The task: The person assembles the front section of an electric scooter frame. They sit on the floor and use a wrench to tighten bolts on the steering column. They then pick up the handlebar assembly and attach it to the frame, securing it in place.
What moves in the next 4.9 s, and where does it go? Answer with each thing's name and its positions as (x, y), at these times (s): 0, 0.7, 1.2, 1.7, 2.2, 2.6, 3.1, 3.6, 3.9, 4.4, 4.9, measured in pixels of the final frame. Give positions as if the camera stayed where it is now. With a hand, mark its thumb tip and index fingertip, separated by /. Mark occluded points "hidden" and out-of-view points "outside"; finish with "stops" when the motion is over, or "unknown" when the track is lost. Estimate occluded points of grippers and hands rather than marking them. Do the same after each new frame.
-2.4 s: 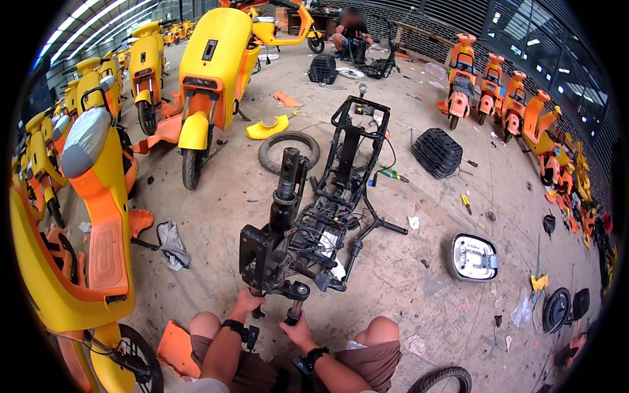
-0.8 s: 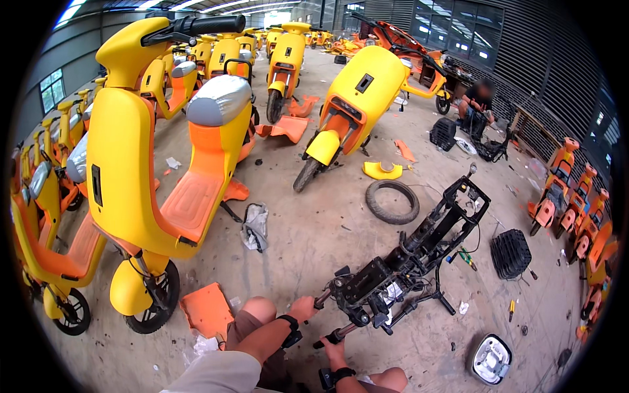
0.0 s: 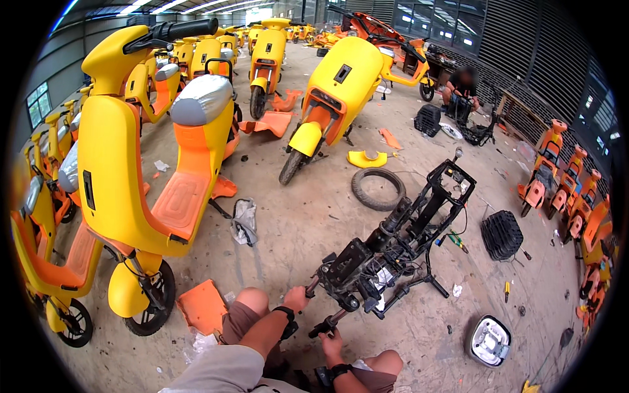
left hand: (309, 300)/(305, 294) (304, 298)/(301, 291) (304, 298)/(300, 289) (302, 297)/(299, 290) (304, 298)/(300, 290) (304, 298)/(299, 289) (303, 297)/(300, 289) (304, 298)/(300, 289) (305, 298)/(302, 289) (301, 307)/(302, 298) (296, 302)/(292, 298)

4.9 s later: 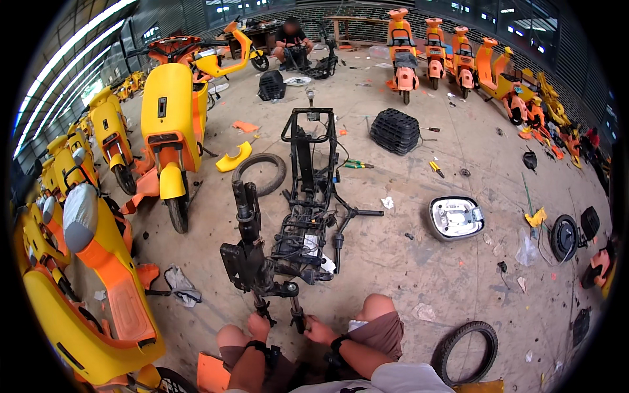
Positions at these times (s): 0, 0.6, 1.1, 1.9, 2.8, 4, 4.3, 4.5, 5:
left hand: (266, 317)/(260, 317) (269, 321)/(264, 319) (269, 311)/(256, 307) (272, 308)/(259, 304) (267, 313)/(252, 308) outside outside outside (302, 388)/(300, 381)
right hand: (304, 332)/(305, 315) (305, 332)/(306, 314) (291, 319)/(300, 307) (290, 322)/(296, 317) (290, 320)/(299, 308) (481, 347)/(470, 334) outside/(465, 391) outside (501, 392)/outside

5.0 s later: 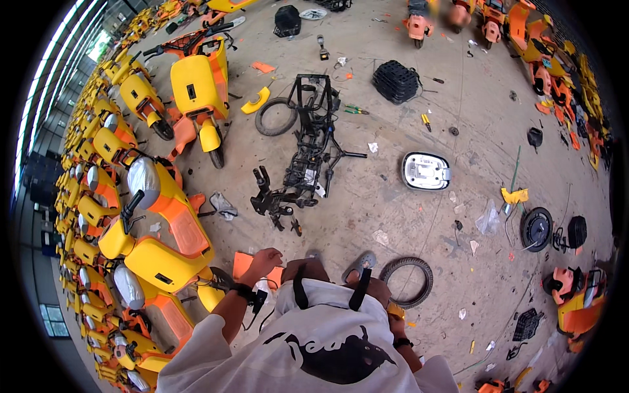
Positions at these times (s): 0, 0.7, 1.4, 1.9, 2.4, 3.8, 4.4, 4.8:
black handlebar: (340, 156) (340, 156) (340, 156) (340, 156) (340, 156) (340, 152) (365, 152) (374, 128)
left hand: (279, 259)/(280, 257) (290, 259)/(291, 263) (293, 244)/(294, 247) (332, 228)/(333, 233) (347, 276)/(348, 279) (386, 268)/(387, 271) (377, 257)/(382, 259) (362, 252)/(364, 254)
right hand: (390, 315)/(387, 314) (412, 299)/(413, 298) (427, 261)/(427, 261) (459, 232)/(453, 232) (448, 188)/(444, 189) (337, 150)/(337, 152) (373, 152)/(371, 151) (384, 129)/(382, 131)

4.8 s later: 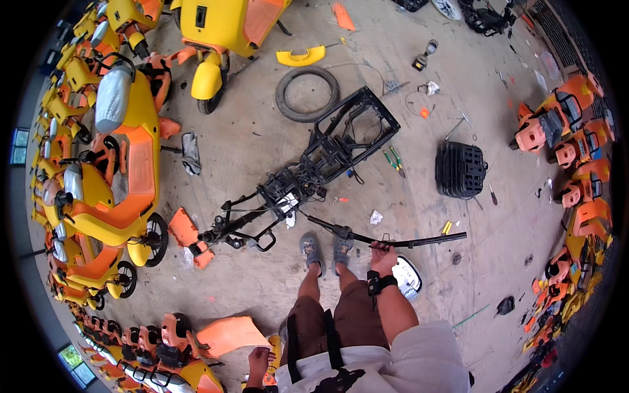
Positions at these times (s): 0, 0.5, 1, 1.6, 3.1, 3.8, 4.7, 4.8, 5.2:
black handlebar: (381, 244) (359, 239) (321, 263) (307, 260) (260, 216) (252, 175) (266, 230) (267, 248) (299, 275)
left hand: (266, 351)/(268, 351) (222, 340)/(225, 339) (186, 300)/(190, 303) (161, 287)/(163, 285) (200, 220)/(204, 211) (179, 203)/(180, 190) (170, 233)/(169, 220) (178, 226)/(177, 213) (220, 225)/(222, 215)
right hand: (391, 246)/(386, 248) (364, 234)/(356, 238) (328, 257)/(326, 262) (317, 257)/(314, 264) (249, 292)/(253, 290) (258, 319)/(255, 317) (260, 286)/(285, 261) (262, 284)/(289, 261) (325, 306)/(325, 297)

